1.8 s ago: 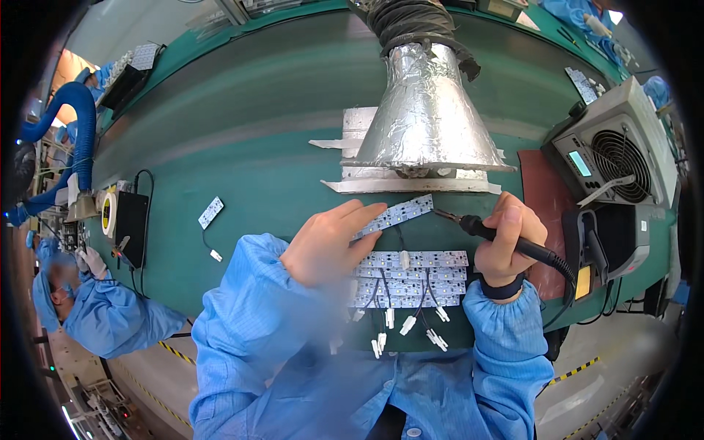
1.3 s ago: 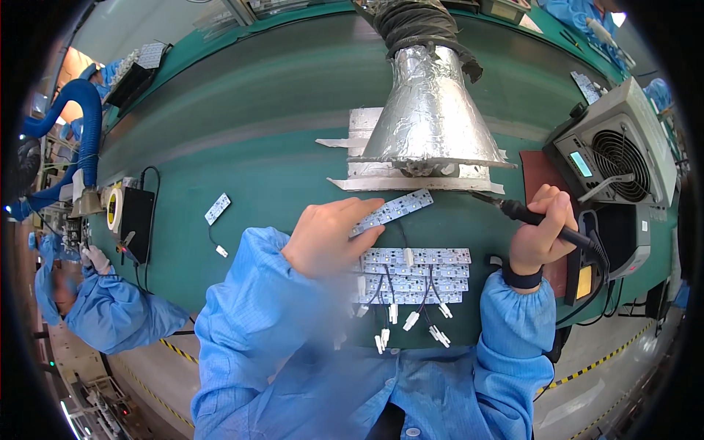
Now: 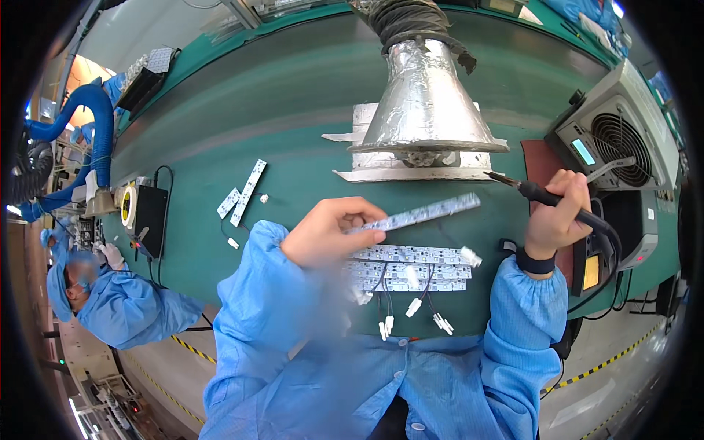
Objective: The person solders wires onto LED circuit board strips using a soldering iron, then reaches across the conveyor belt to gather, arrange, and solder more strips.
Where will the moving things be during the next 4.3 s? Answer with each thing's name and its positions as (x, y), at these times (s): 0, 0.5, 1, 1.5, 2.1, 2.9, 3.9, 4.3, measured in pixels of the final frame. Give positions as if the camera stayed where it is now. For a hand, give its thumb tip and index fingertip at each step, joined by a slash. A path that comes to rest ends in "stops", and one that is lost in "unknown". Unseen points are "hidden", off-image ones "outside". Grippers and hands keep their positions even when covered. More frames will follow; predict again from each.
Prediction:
black soldering iron: (547, 197) (459, 258) (446, 253) (443, 252) (458, 251) (473, 238) (512, 222) (509, 219)
long LED circuit strip: (412, 217) (408, 198) (409, 198) (409, 198) (407, 197) hidden (392, 207) (387, 207)
left hand: (381, 242)/(386, 224) (379, 222)/(390, 196) stops
right hand: (578, 177)/(556, 196) (474, 248)/(465, 250) (450, 238)/(449, 246) (447, 240)/(448, 246) (472, 238)/(464, 244) (490, 221)/(481, 232) (543, 205)/(520, 220) (521, 192)/(508, 209)

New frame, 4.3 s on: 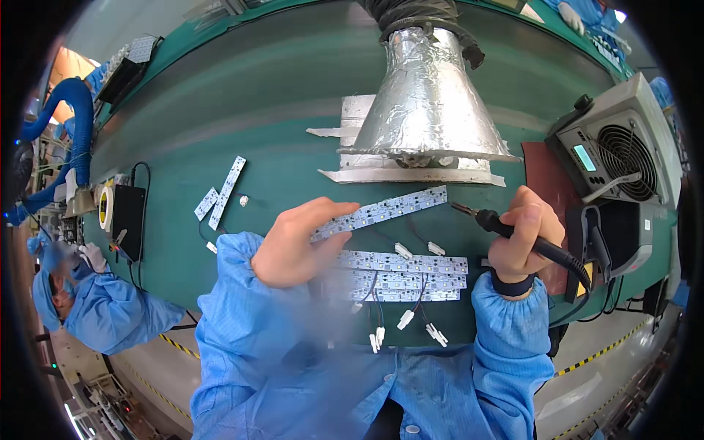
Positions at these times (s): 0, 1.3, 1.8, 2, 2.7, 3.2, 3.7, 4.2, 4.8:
black soldering iron: (512, 231) (516, 228) (545, 209) (542, 207) (548, 206) (518, 257) (453, 274) (446, 270) (448, 268)
long LED circuit strip: (378, 212) (378, 212) (338, 217) (257, 192) (277, 187) stops
long LED circuit strip: (400, 262) (400, 262) (400, 262) (400, 262) (398, 257) (403, 200) (407, 202) (408, 202) hidden
left hand: (343, 235)/(354, 208) (343, 235)/(354, 208) (302, 247)/(306, 218) (245, 232)/(239, 209) (364, 269)/(371, 255) (371, 228)/(378, 194) (373, 231)/(387, 202) (372, 232)/(386, 201) unknown
right hand: (527, 205)/(510, 219) (538, 202)/(515, 219) (568, 181)/(543, 196) (564, 177)/(542, 199) (571, 178)/(549, 199) (556, 249)/(527, 253) (466, 260)/(456, 263) (453, 255)/(451, 260) (454, 253)/(450, 258)

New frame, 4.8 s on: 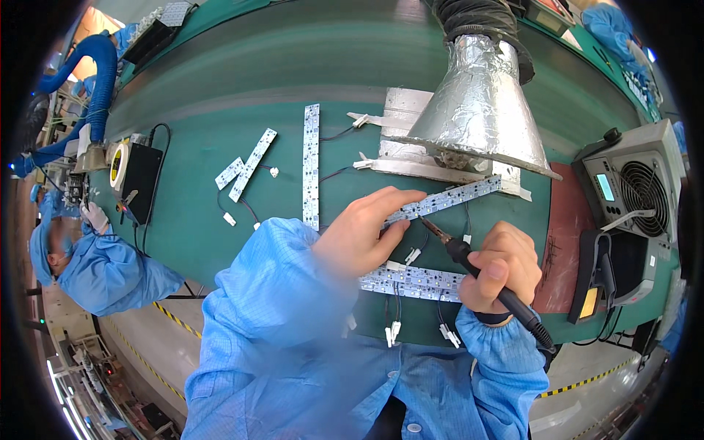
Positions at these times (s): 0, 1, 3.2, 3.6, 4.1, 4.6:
black soldering iron: (480, 269) (522, 247) (550, 227) (549, 228) (570, 225) (573, 221)
long LED circuit strip: hidden (443, 201) (441, 198) (441, 199) (439, 198) (347, 210)
right hand: (489, 255)/(480, 260) (543, 227)/(521, 235) (572, 201)/(545, 215) (569, 201)/(545, 215) (597, 207)/(572, 217) (600, 206)/(576, 216)

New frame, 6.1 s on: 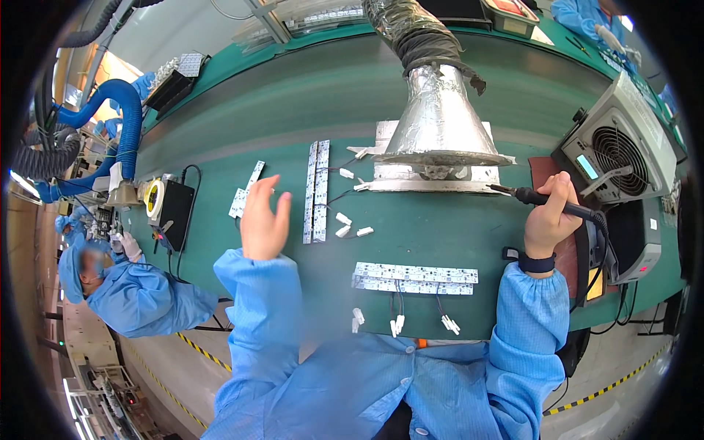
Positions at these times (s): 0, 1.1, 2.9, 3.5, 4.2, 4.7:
black soldering iron: (546, 200) (558, 203) (461, 254) (506, 228) (502, 226) (500, 226)
long LED circuit strip: (416, 273) (440, 276) hidden (428, 210) stops
left hand: (289, 198)/(278, 181) (394, 269)/(410, 258) unknown
right hand: (563, 174)/(544, 193) (582, 181)/(559, 197) (468, 236)/(465, 247) (529, 205)/(510, 223) (516, 201)/(503, 220) (516, 200)/(502, 218)

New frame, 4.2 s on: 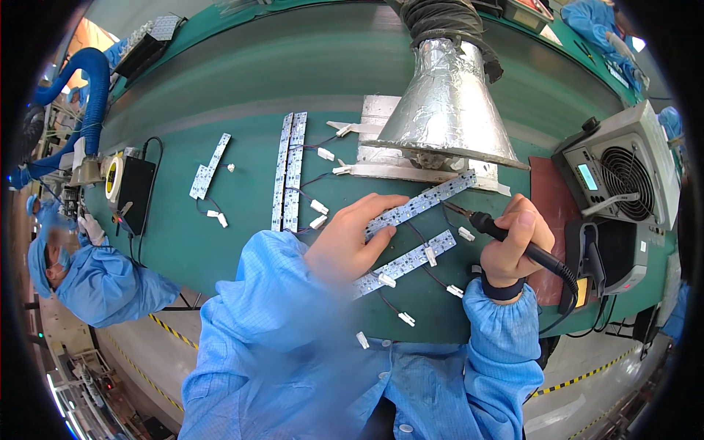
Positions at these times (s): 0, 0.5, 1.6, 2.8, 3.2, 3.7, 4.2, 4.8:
black soldering iron: (504, 234) (503, 234) (516, 232) (541, 217) (549, 216) (545, 213) (547, 214) (563, 227)
long LED circuit strip: (419, 204) (420, 204) (394, 211) (393, 211) (340, 213) (271, 168) stops
long LED circuit strip: (401, 265) (401, 265) (401, 265) (401, 265) (401, 265) (401, 265) (401, 265) (431, 216)
right hand: (525, 211)/(504, 227) (526, 210)/(504, 224) (534, 203)/(514, 222) (567, 193)/(543, 210) (572, 189)/(549, 209) (567, 188)/(545, 205) (569, 188)/(546, 206) (597, 209)/(571, 229)

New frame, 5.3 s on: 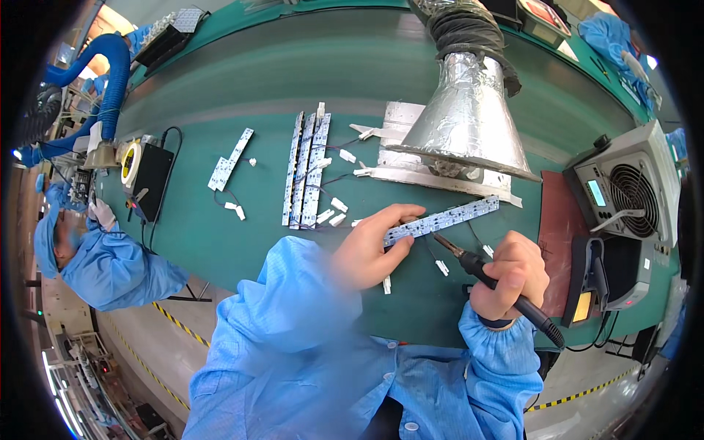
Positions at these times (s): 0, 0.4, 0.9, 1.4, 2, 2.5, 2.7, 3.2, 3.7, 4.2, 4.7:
black soldering iron: (492, 280) (486, 283) (480, 280) (478, 278) (481, 278) (520, 259) (520, 257) (516, 255) (516, 255) (548, 246) (542, 239)
long LED circuit strip: (442, 220) (443, 221) (441, 219) (441, 219) (442, 218) (440, 220) (439, 220) (439, 221) (440, 220) (427, 221) (427, 221)
left hand: (408, 239)/(419, 211) (408, 240)/(421, 216) (407, 238)/(419, 212) (408, 238)/(420, 212) (409, 240)/(418, 211) (411, 246)/(420, 218) (412, 245)/(420, 217) (412, 245)/(419, 218) (411, 245)/(419, 218) (399, 244)/(405, 217) (395, 242)/(404, 216)
right hand: (510, 264)/(495, 272) (505, 271)/(488, 273) (495, 268)/(483, 272) (489, 265)/(480, 270) (497, 263)/(486, 269) (544, 239)/(522, 250) (539, 236)/(521, 247) (534, 234)/(518, 246) (536, 234)/(518, 246) (577, 226)/(552, 243) (564, 212)/(544, 233)

